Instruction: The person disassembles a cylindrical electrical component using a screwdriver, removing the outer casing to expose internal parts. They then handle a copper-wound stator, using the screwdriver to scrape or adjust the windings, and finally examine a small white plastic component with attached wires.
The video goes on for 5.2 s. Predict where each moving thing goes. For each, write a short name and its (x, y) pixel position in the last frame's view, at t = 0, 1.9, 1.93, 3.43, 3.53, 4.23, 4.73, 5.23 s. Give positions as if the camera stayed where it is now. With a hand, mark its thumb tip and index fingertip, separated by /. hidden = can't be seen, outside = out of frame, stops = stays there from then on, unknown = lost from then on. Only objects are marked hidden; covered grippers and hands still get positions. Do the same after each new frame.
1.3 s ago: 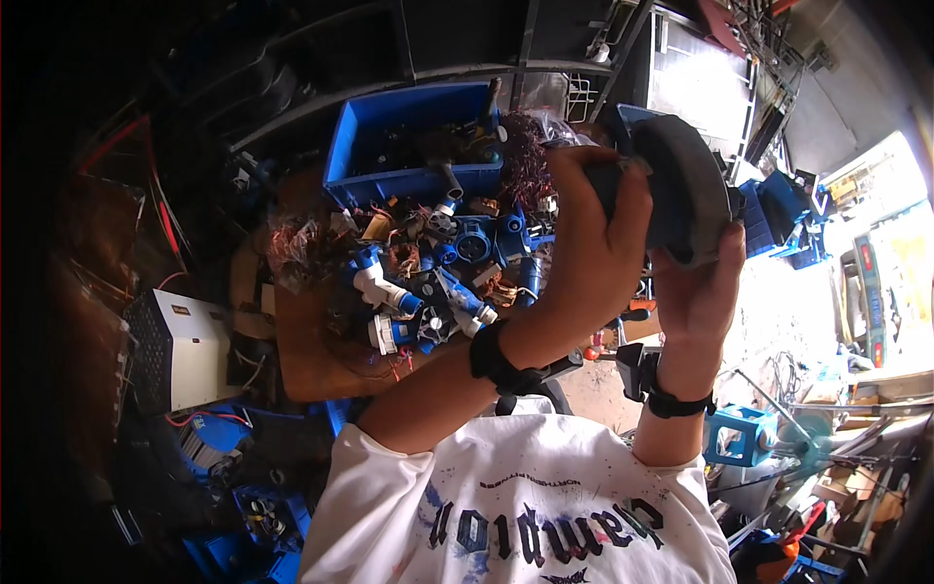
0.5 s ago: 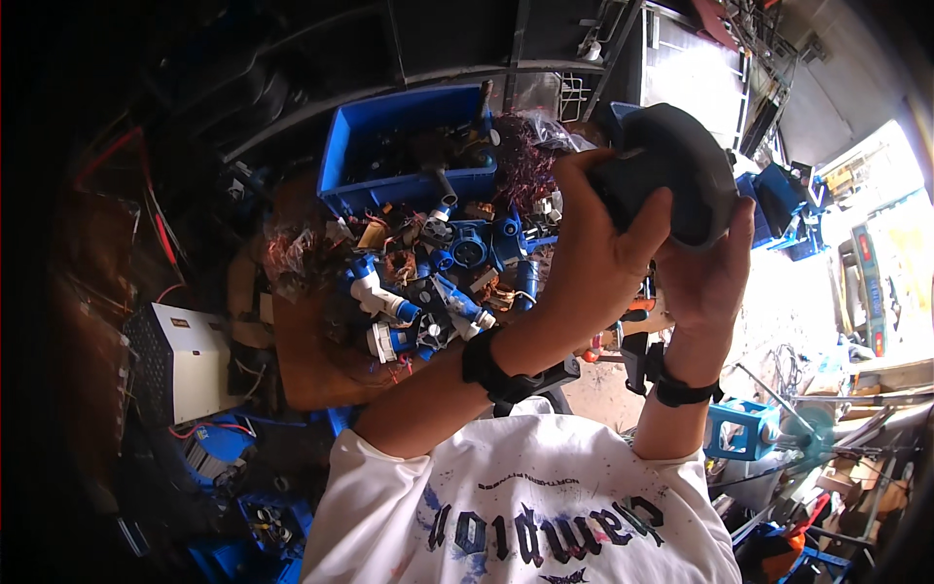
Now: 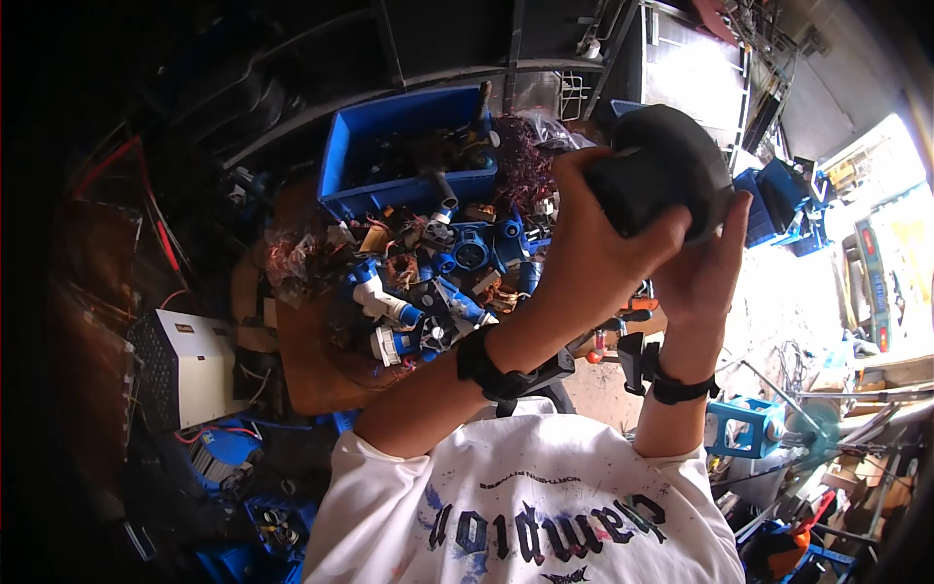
blue cylindrical industrial plug with grey ring: (660, 175) (684, 200) (685, 200) (663, 212) (662, 209) (655, 205) (674, 216) (653, 219)
left hand: (672, 214)/(607, 158) (636, 185)/(629, 132) (635, 185)/(628, 133) (608, 224)/(606, 159) (606, 225)/(605, 156) (601, 212)/(590, 153) (608, 215)/(606, 166) (620, 194)/(616, 133)
right hand: (744, 196)/(682, 155) (742, 261)/(708, 191) (740, 269)/(709, 190) (671, 282)/(727, 194) (673, 279)/(727, 192) (662, 283)/(729, 185) (692, 281)/(724, 187) (665, 305)/(700, 179)

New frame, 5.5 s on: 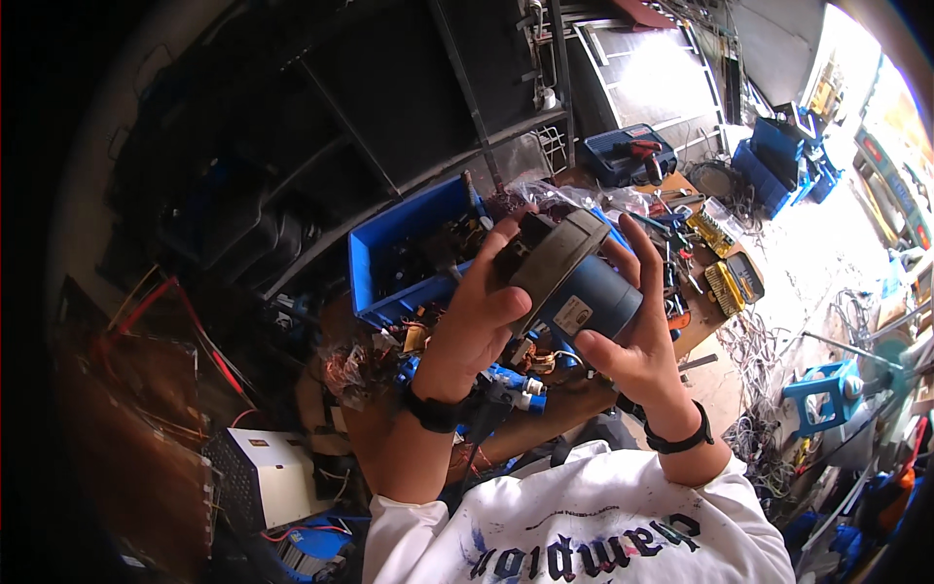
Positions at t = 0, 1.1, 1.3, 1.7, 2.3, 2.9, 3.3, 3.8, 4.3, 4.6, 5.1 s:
blue cylindrical industrial plug with grey ring: (569, 274) (583, 291) (593, 295) (606, 300) (609, 307) (609, 312) (567, 325) (548, 333) (555, 331) (553, 328) (555, 300)
left hand: (519, 296)/(527, 211) (549, 378)/(545, 215) (592, 397)/(562, 217) (621, 396)/(563, 221) (624, 408)/(557, 217) (620, 414)/(553, 218) (550, 416)/(518, 239) (519, 407)/(497, 257) (532, 407)/(498, 253) (527, 399)/(499, 251) (533, 375)/(513, 256)
right hand: (582, 337)/(626, 219) (613, 334)/(642, 246) (648, 329)/(656, 248) (667, 330)/(652, 255) (675, 338)/(660, 263) (681, 341)/(662, 266) (596, 356)/(619, 273) (564, 364)/(596, 283) (574, 359)/(600, 279) (572, 352)/(596, 280) (582, 300)/(597, 258)

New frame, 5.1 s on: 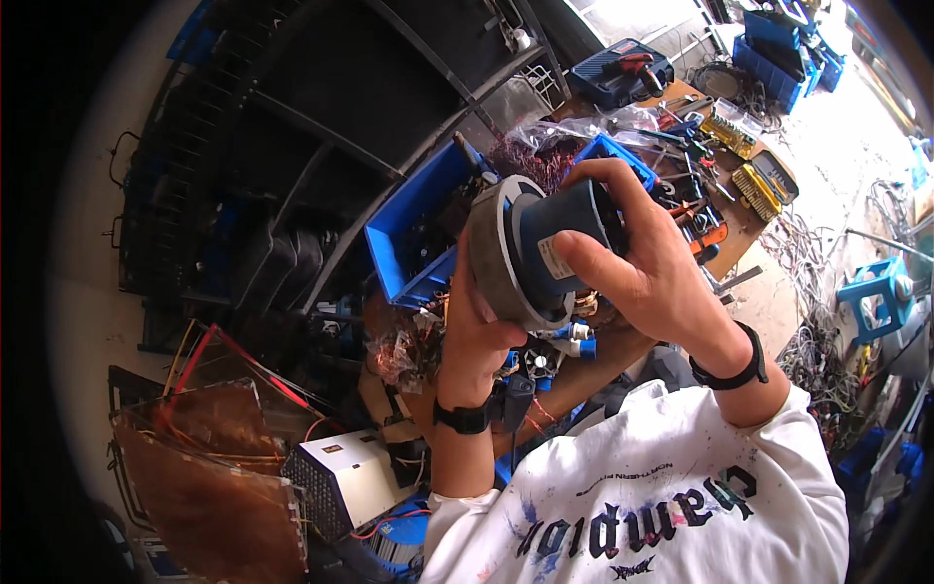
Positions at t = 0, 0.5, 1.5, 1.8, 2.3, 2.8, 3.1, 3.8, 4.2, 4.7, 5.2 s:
blue cylindrical industrial plug with grey ring: (540, 248) (541, 244) (533, 237) (551, 234) (556, 236) (544, 243) (539, 241) (571, 235) (579, 246) (518, 264) (489, 335)
left hand: (524, 342)/(494, 209) (529, 326)/(484, 217) (518, 322)/(462, 194) (569, 323)/(457, 187) (597, 327)/(458, 187) (590, 328)/(439, 192) (586, 329)/(448, 194) (605, 320)/(530, 225) (610, 304)/(544, 229) (542, 314)/(494, 263) (510, 360)/(473, 336)
right hand: (564, 243)/(579, 188) (572, 239)/(589, 183) (574, 236)/(584, 175) (606, 221)/(596, 174) (636, 238)/(612, 180) (616, 264)/(612, 181) (613, 266)/(601, 190) (649, 246)/(583, 214) (655, 242)/(598, 227) (648, 214)/(627, 208) (755, 224)/(751, 220)

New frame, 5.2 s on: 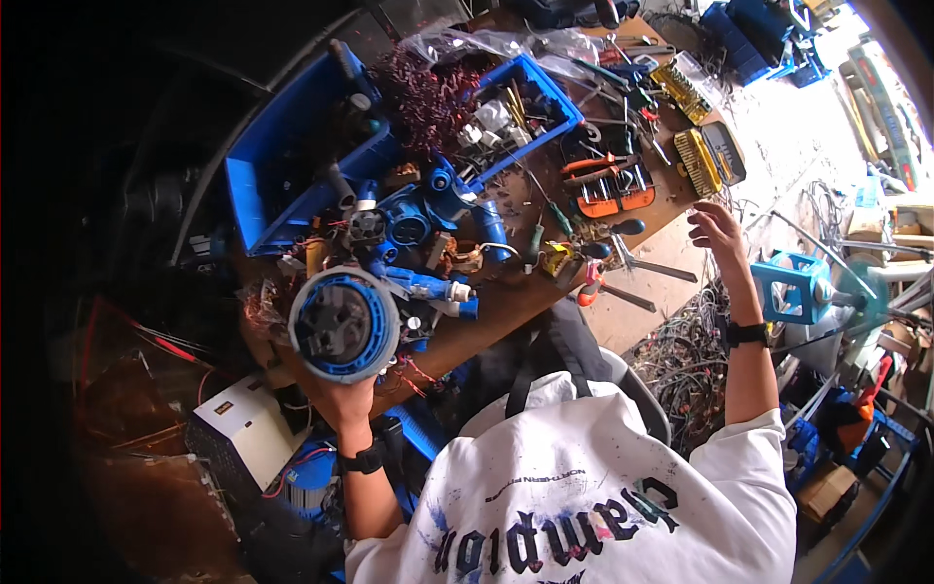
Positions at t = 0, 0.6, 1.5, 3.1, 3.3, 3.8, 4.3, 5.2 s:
blue cylindrical industrial plug with grey ring: (344, 324) (369, 345) (395, 322) (399, 321) (396, 319) (410, 319) (416, 323) (402, 339)
orange-handled pliers: (598, 168) (598, 168) (600, 169) (589, 180) (624, 140) (678, 127) (599, 144) (604, 155)
left hand: (372, 353)/(326, 326) (410, 370)/(374, 343) (444, 343)/(392, 307) (445, 342)/(395, 310) (444, 343)/(398, 309) (455, 341)/(409, 307) (461, 346)/(414, 312) (444, 355)/(401, 329)
right hand: (698, 214)/(693, 206) (638, 202)/(637, 198) (631, 164)/(637, 162) (595, 186)/(582, 170) (633, 159)/(628, 132) (667, 144)/(666, 132) (596, 171)/(610, 152) (646, 151)/(652, 148)

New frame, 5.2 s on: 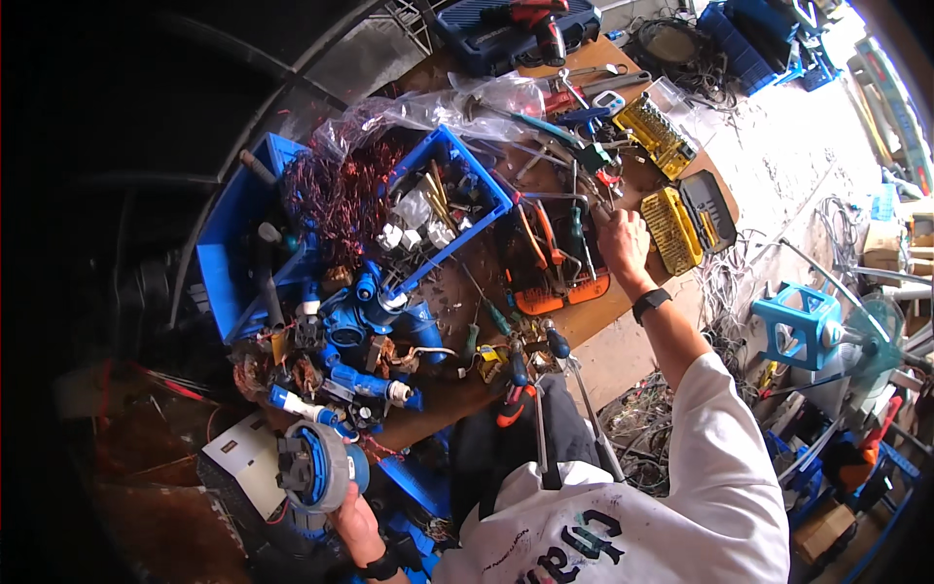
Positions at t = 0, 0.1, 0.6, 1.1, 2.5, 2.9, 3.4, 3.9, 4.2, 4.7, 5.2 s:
blue cylindrical industrial plug with grey ring: (320, 467) (321, 460) (333, 441) (337, 468) (202, 482) (195, 500) (188, 500) (204, 520) (209, 542) (214, 553) (220, 522)
long screwdriver with dark green handle: (492, 311) (492, 311) (492, 311) (492, 311) (225, 529) (152, 566) hidden hidden hidden hidden outside
left hand: (352, 483)/(321, 455) (350, 479)/(322, 456) (369, 466)/(331, 438) (371, 490)/(332, 472) (231, 497)/(183, 475) (220, 505)/(171, 495) (219, 504)/(163, 495) (236, 531)/(177, 510) (238, 553)/(180, 529) (237, 551)/(182, 545) (246, 522)/(189, 512)
right hand: (609, 223)/(617, 217) (615, 232)/(624, 228) (593, 289)/(591, 279) (516, 291)/(520, 288) (256, 554)/(216, 530) unknown

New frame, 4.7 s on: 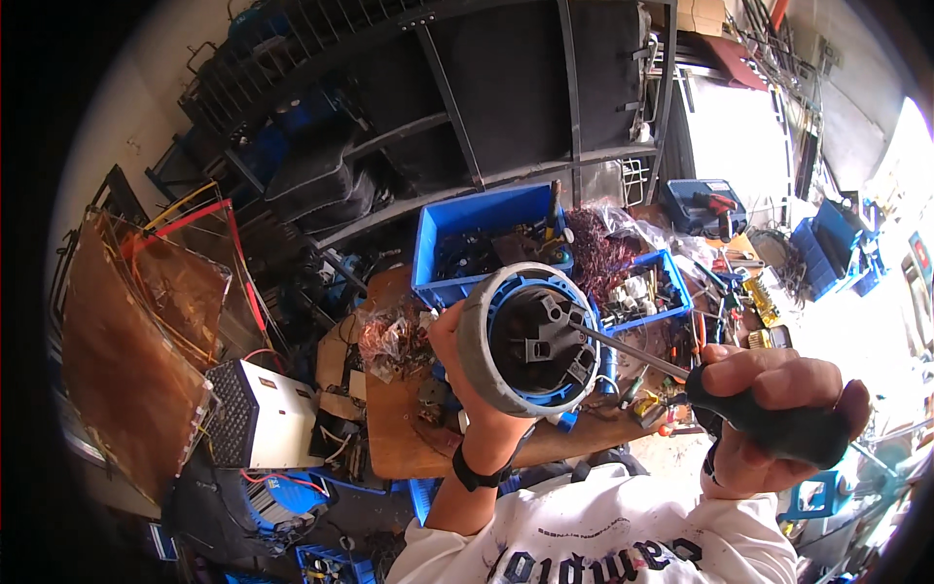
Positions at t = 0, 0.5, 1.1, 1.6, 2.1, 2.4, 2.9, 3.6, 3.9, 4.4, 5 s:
blue cylindrical industrial plug with grey ring: (530, 340) (529, 335) (529, 320) (531, 316) (536, 322) (530, 320) (516, 324) (517, 337) (516, 353) (518, 366) (531, 338)
long screwdriver with dark green handle: (703, 385) (660, 380) (623, 354) (650, 281) (637, 322) (591, 347) (676, 299) (653, 363) (665, 402) (681, 437) (635, 404)
left hand: (559, 356)/(489, 302) (562, 351)/(503, 300) (561, 332)/(502, 288) (564, 329)/(509, 279) (562, 337)/(509, 288) (560, 331)/(509, 280) (547, 345)/(480, 297) (552, 351)/(486, 304) (549, 358)/(486, 309) (549, 365)/(488, 317) (562, 355)/(503, 312)
right hand: (727, 476)/(821, 384) (663, 472)/(752, 456) (625, 431)/(654, 411) (681, 359)/(741, 226) (632, 408)/(685, 328) (581, 447)/(577, 438) (700, 393)/(772, 311) (664, 441)/(744, 413) (671, 485)/(759, 451) (696, 513)/(766, 485) (635, 484)/(675, 493)

